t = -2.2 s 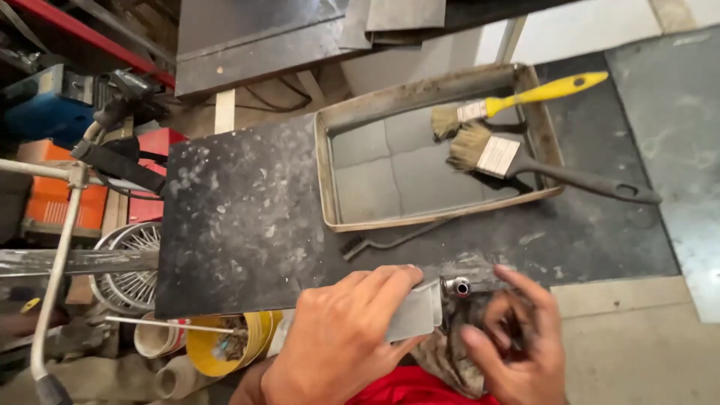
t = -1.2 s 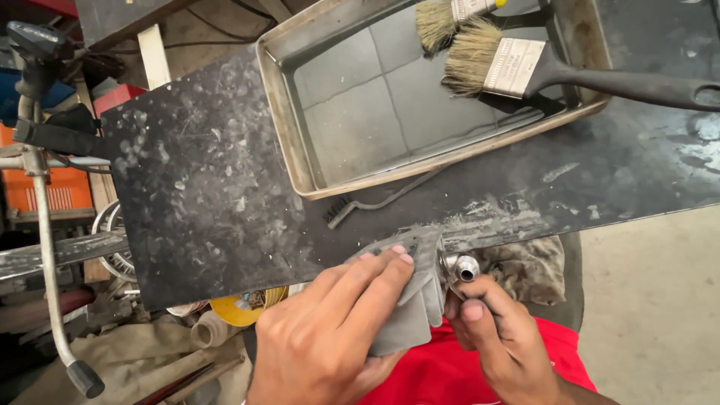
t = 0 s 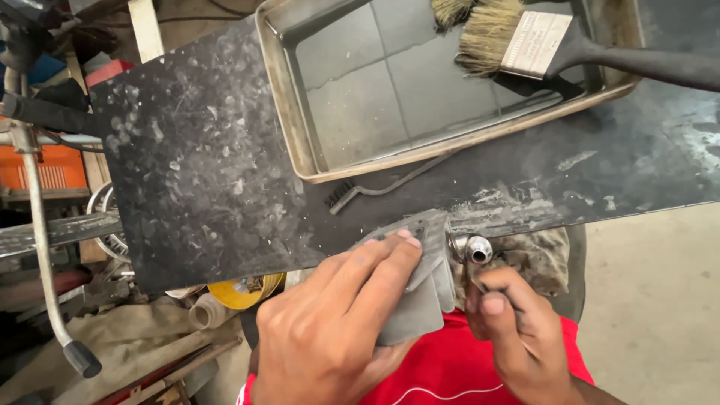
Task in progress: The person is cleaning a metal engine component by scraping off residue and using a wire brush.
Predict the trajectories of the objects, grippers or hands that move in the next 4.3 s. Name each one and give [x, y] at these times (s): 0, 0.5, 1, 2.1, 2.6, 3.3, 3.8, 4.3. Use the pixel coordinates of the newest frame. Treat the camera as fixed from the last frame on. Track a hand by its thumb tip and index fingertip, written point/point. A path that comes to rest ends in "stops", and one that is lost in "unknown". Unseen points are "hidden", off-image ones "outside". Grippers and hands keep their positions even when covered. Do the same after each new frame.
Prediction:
bent metal strip scraper: [477, 286] [470, 280] [466, 276] [473, 275] [573, 255] [453, 163] [441, 169] [450, 164]
left hand: [439, 331]/[410, 240] [443, 328]/[413, 241] [433, 317]/[414, 244] [436, 317]/[414, 244] [366, 274]/[413, 242] [372, 246]/[403, 252] [387, 237]/[403, 251] [359, 236]/[403, 254]
right hand: [493, 300]/[473, 309] [486, 295]/[469, 304] [481, 294]/[464, 297] [487, 290]/[473, 307] [625, 238]/[593, 241] [467, 205]/[455, 207] [472, 185]/[445, 211] [467, 154]/[453, 199]

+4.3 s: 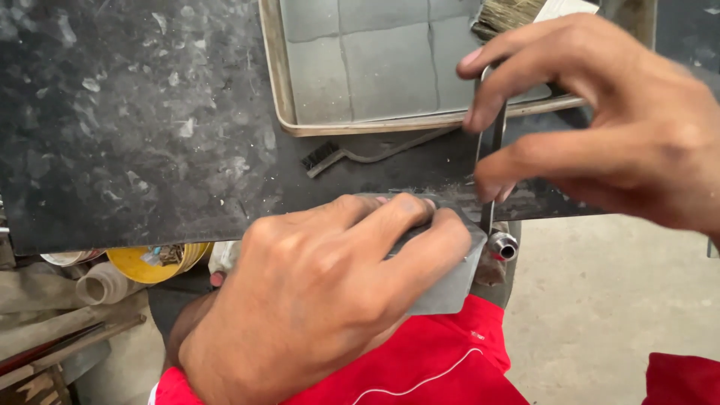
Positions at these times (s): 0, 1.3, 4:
finned metal engine component: [448, 266] [444, 269] [435, 368]
bent metal strip scraper: [491, 144] [470, 151] hidden
left hand: [374, 213]/[425, 239] [391, 214]/[429, 236] [416, 312]/[446, 316]
right hand: [521, 134]/[480, 184] [530, 122]/[466, 171] unknown

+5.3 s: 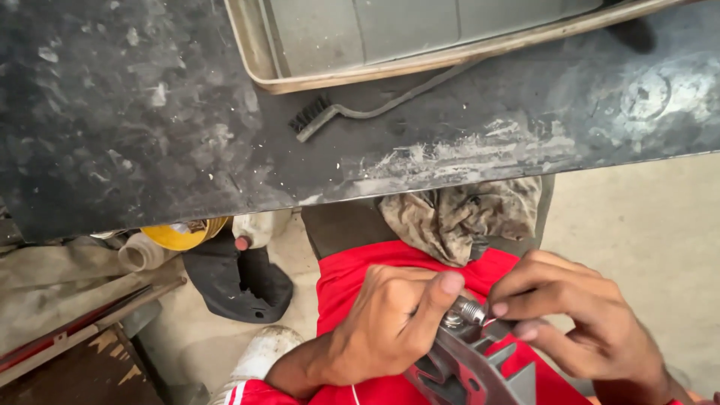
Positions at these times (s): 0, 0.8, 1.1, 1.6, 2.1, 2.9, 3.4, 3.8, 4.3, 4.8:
finned metal engine component: [475, 362] [400, 393] [395, 393] [394, 396] [397, 399] [394, 393] [409, 344] [388, 398] [460, 261] [464, 224]
bent metal strip scraper: [499, 327] [483, 378] [483, 376] [485, 380] [483, 381] [481, 368] [496, 342] [512, 311] [542, 254] [590, 170]
left hand: [453, 277]/[413, 317] [432, 320]/[435, 366] [427, 322]/[401, 358] [424, 323]/[385, 344] [423, 328]/[389, 347] [421, 322]/[390, 357] [402, 319]/[413, 337] [330, 381]/[426, 362] [240, 240]/[401, 208] [478, 315]/[410, 167]
right hand: [520, 327]/[503, 313] [443, 384]/[450, 369] [442, 381]/[453, 369] [443, 384]/[453, 378] [445, 380]/[455, 380] [447, 376]/[459, 374] [435, 317]/[441, 319] [498, 309]/[476, 264] [477, 290]/[499, 205] [535, 221]/[522, 99]

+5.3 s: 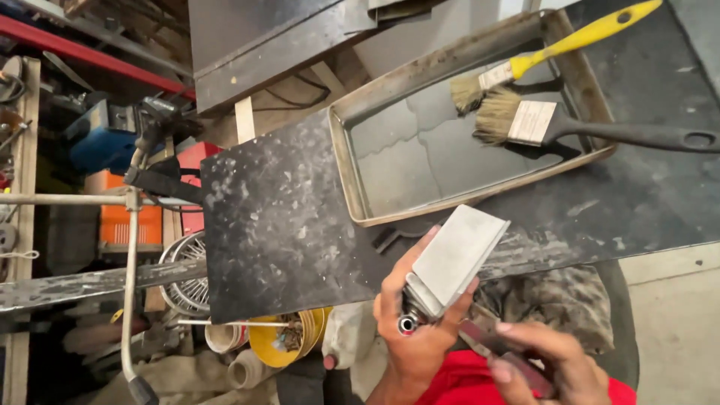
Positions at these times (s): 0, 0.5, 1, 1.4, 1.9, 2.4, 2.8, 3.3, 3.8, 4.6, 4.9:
finned metal engine component: [452, 266] [457, 274] [451, 268] [447, 267] [445, 270] [438, 268] [439, 270] [435, 265] [432, 258] [446, 258] [441, 256]
bent metal strip scraper: [504, 354] [495, 373] [490, 370] [485, 369] [481, 367] [479, 370] [478, 372] [478, 371] [475, 369] [485, 365] [486, 367]
left hand: [472, 288]/[422, 254] [474, 295]/[432, 281] [470, 287]/[425, 273] [463, 279]/[421, 273] [460, 282]/[421, 278] [457, 282]/[414, 276] [457, 286]/[413, 280] [455, 281]/[406, 268] [453, 271]/[401, 259] [463, 276]/[415, 260] [459, 275]/[413, 264]
right hand: [497, 357]/[509, 330] [459, 362]/[480, 346] [465, 366]/[488, 355] [462, 364]/[480, 353] [456, 358]/[475, 349] [457, 360]/[476, 353] [458, 366]/[475, 358] [461, 363]/[481, 362] [459, 363]/[472, 354] [478, 367]/[493, 359] [475, 370]/[487, 359]

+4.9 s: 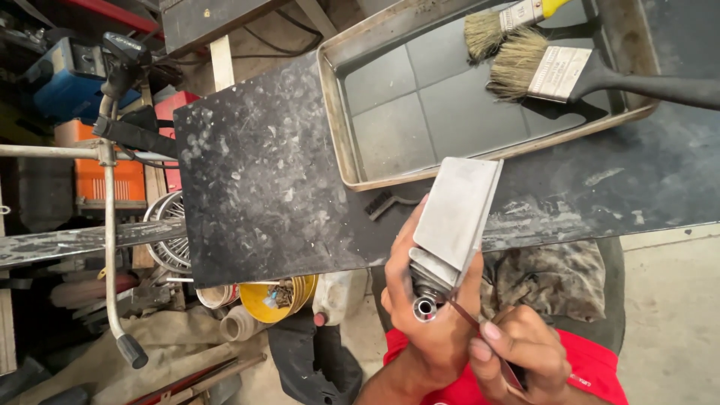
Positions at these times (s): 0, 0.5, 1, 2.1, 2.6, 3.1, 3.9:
finned metal engine component: [454, 226] [448, 225] [449, 221] [503, 254] [523, 261] [516, 266] [317, 259]
bent metal strip scraper: [493, 344] [483, 339] [468, 319] [501, 338] [510, 345] [519, 341] [610, 180]
left hand: [474, 248]/[421, 235] [470, 243]/[412, 228] [475, 236]/[417, 216] [511, 266]/[481, 258] [501, 301]/[483, 263] [512, 329]/[472, 263] [337, 267]/[294, 257]
right hand: [479, 344]/[493, 334] [468, 336]/[484, 332] [472, 325]/[477, 317] [514, 325]/[505, 356] [491, 338]/[493, 327] [515, 366]/[513, 344] [469, 237]/[447, 209]

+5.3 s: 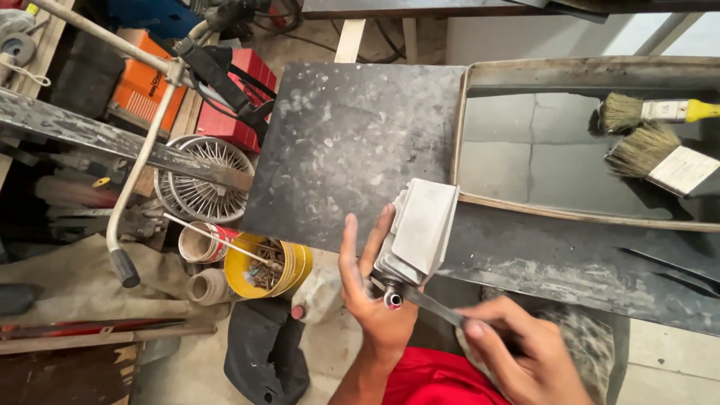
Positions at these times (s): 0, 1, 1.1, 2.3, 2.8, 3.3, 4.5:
finned metal engine component: [416, 234] [400, 232] [394, 228] [417, 205] [417, 261] [427, 231] [460, 251]
small black wire brush: [444, 313] [439, 309] [436, 300] [453, 270] [492, 241] [544, 239] [511, 282]
left hand: [434, 261]/[350, 220] [421, 240]/[371, 213] [419, 235]/[359, 212] [453, 269]/[377, 213] [461, 279]/[375, 196] [463, 247]/[420, 205] [488, 278]/[429, 229]
right hand: [473, 326]/[459, 322] [464, 324]/[452, 322] [461, 313]/[450, 314] [422, 293]/[452, 227] [472, 253]/[451, 226] [529, 260]/[540, 226] [513, 308]/[517, 276]

